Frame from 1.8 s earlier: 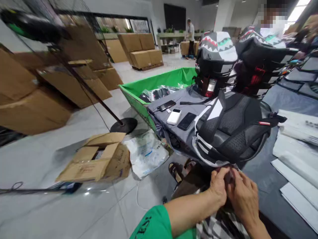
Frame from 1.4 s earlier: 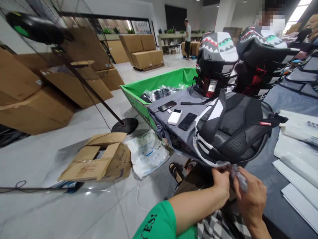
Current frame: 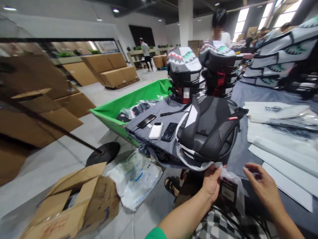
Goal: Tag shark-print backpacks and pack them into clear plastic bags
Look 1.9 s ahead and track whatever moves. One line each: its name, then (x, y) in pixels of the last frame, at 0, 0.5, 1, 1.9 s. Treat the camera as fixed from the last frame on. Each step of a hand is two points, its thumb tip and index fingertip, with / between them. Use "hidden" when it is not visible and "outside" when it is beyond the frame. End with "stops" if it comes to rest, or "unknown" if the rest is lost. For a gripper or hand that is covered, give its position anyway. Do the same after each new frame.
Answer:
right hand: (244, 169)/(245, 167) outside outside (224, 164)/(224, 168)

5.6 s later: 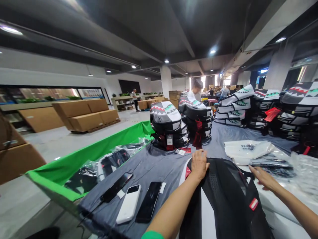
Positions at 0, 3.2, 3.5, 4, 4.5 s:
black and white shark-print backpack: (221, 202) (211, 198) (217, 216) (219, 204) (221, 201)
left hand: (210, 164)/(209, 154) (199, 186)/(203, 179) (205, 181)/(204, 175) (223, 181)/(213, 170) (224, 180)/(218, 170)
right hand: (247, 162)/(250, 170) (217, 191)/(219, 179) (218, 183)/(217, 178) (224, 171)/(219, 165) (226, 167)/(222, 162)

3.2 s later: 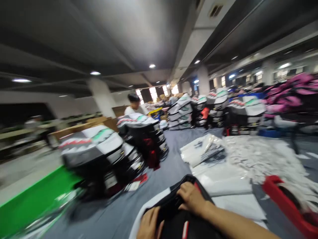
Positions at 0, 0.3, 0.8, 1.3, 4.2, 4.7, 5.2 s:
black and white shark-print backpack: (176, 222) (186, 238) (184, 222) (186, 214) hidden (179, 203) (177, 213)
left hand: (158, 222)/(161, 209) (165, 208)/(163, 200) (181, 196)/(172, 187) (183, 193)/(177, 183) unknown
right hand: (179, 211)/(178, 196) (179, 199)/(177, 193) (183, 181)/(178, 176) (185, 174)/(181, 170) unknown

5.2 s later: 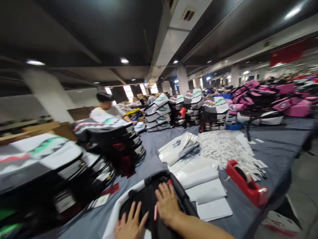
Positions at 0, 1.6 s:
black and white shark-print backpack: (152, 214) (159, 218)

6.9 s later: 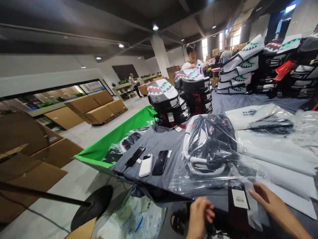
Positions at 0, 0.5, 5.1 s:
clear plastic bag: (211, 158) (211, 158) (220, 167)
left hand: (202, 193)/(205, 197) (233, 188)/(232, 188) (175, 186)/(177, 196)

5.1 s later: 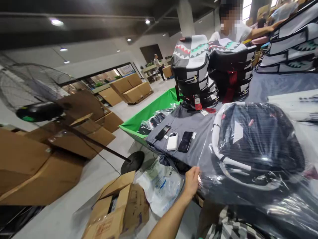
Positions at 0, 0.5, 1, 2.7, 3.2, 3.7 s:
clear plastic bag: (256, 159) (255, 160) (256, 154) (257, 152) (259, 152) (255, 151)
left hand: (201, 166)/(201, 175) (197, 182)/(203, 181) (197, 155)/(201, 162) (248, 168)/(241, 170) stops

